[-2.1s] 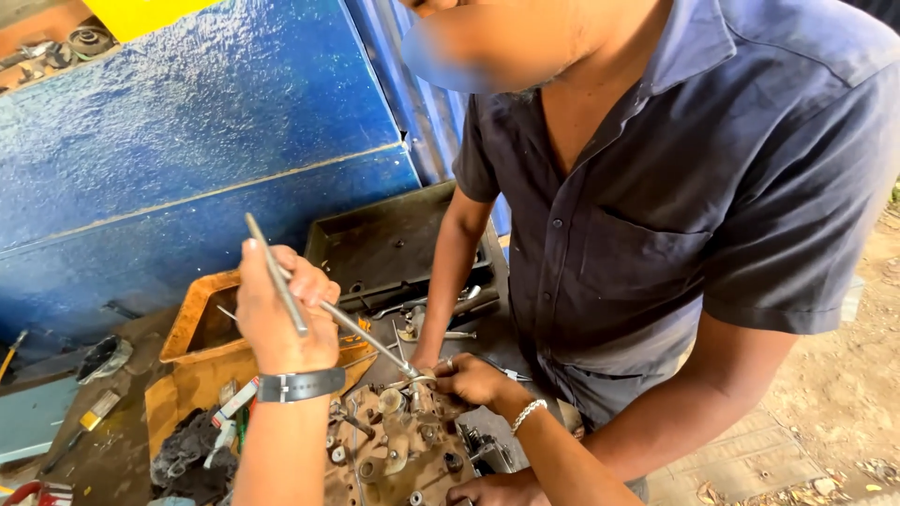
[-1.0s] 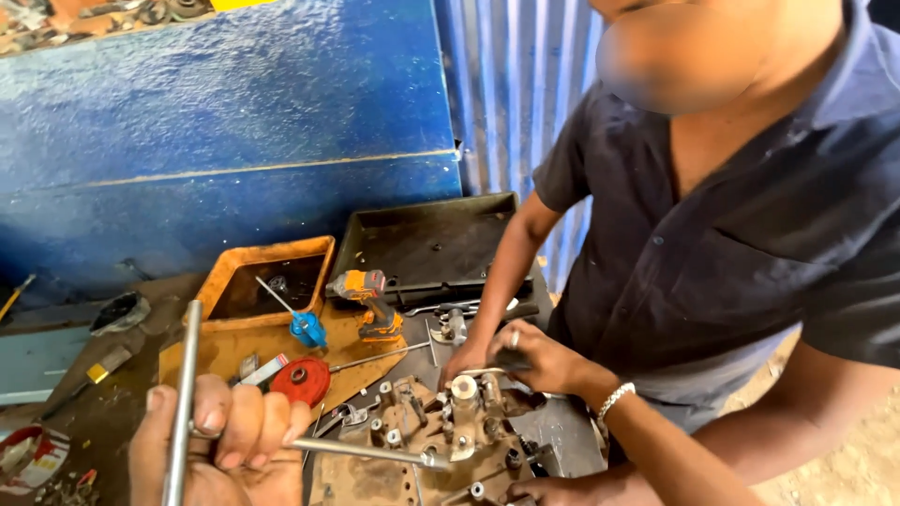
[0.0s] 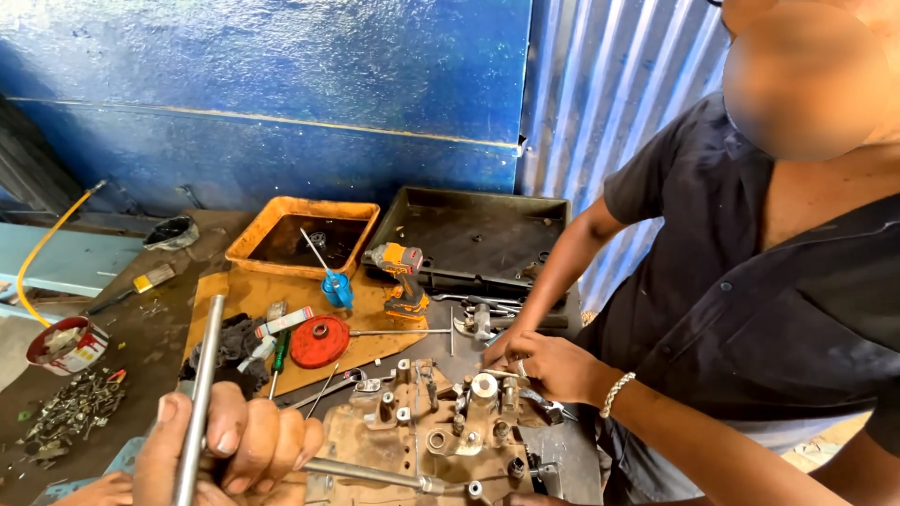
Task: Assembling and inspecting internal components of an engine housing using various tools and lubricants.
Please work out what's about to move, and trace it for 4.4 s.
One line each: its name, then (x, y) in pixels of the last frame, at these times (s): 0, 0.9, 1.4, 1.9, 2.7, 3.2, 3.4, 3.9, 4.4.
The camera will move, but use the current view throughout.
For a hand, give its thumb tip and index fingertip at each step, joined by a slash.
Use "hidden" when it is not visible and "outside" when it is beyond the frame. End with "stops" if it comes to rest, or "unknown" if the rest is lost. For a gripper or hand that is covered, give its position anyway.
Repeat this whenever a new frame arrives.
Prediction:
steel T-handle socket wrench: (309, 465) (324, 487) (324, 496) (329, 494) (329, 491) (335, 489) (337, 489) (349, 492) (349, 505)
left hand: (173, 389)/(217, 443) (185, 425)/(231, 479) (183, 442)/(228, 492) (193, 437)/(233, 489) (192, 436)/(232, 490) (200, 433)/(243, 485) (205, 433)/(247, 484) (221, 431)/(266, 483) (222, 443)/(269, 494)

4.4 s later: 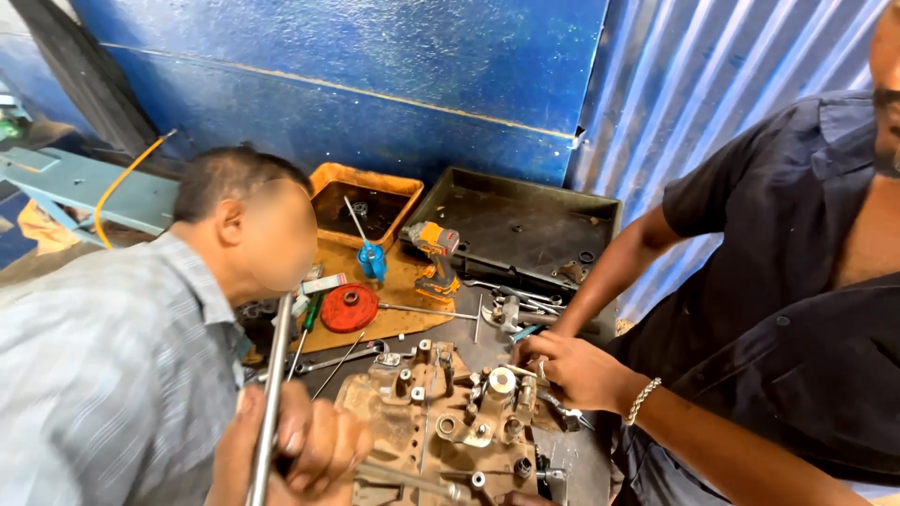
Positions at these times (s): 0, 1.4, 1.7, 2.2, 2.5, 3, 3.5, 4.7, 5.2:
steel T-handle socket wrench: (357, 468) (415, 354) (432, 322) (534, 343) (442, 299) (499, 315) (471, 287) (510, 300) (494, 282)
left hand: (244, 389)/(283, 444) (401, 292)/(407, 324) (443, 273)/(451, 302) (525, 340)/(519, 325) (448, 282)/(480, 266) (519, 301)/(521, 298) (458, 254)/(494, 266) (486, 253)/(533, 274) (491, 255)/(511, 291)
right hand: (545, 388)/(537, 374) (546, 394)/(538, 375) (549, 399)/(527, 365) (503, 382)/(503, 367) (504, 383)/(500, 352) (507, 380)/(502, 358) (508, 380)/(502, 356) (617, 377)/(554, 375) (544, 347)/(587, 312)

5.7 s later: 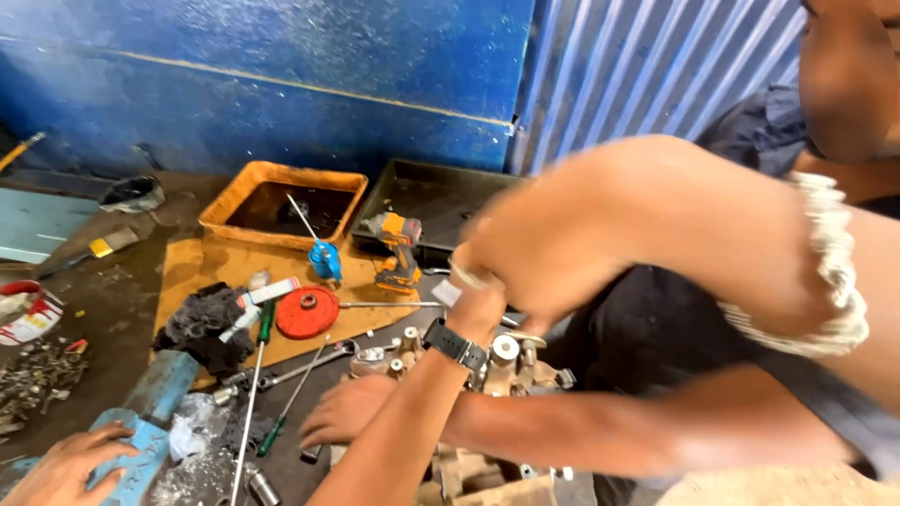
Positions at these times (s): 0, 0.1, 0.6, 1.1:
steel T-handle socket wrench: (495, 274) (507, 254) stops
left hand: (486, 228)/(502, 266) (494, 231)/(509, 275) (495, 231)/(510, 275) (502, 240)/(510, 276)
right hand: (503, 277)/(488, 247) (537, 238)/(540, 215) (509, 219)/(509, 212) (493, 247)/(434, 231)

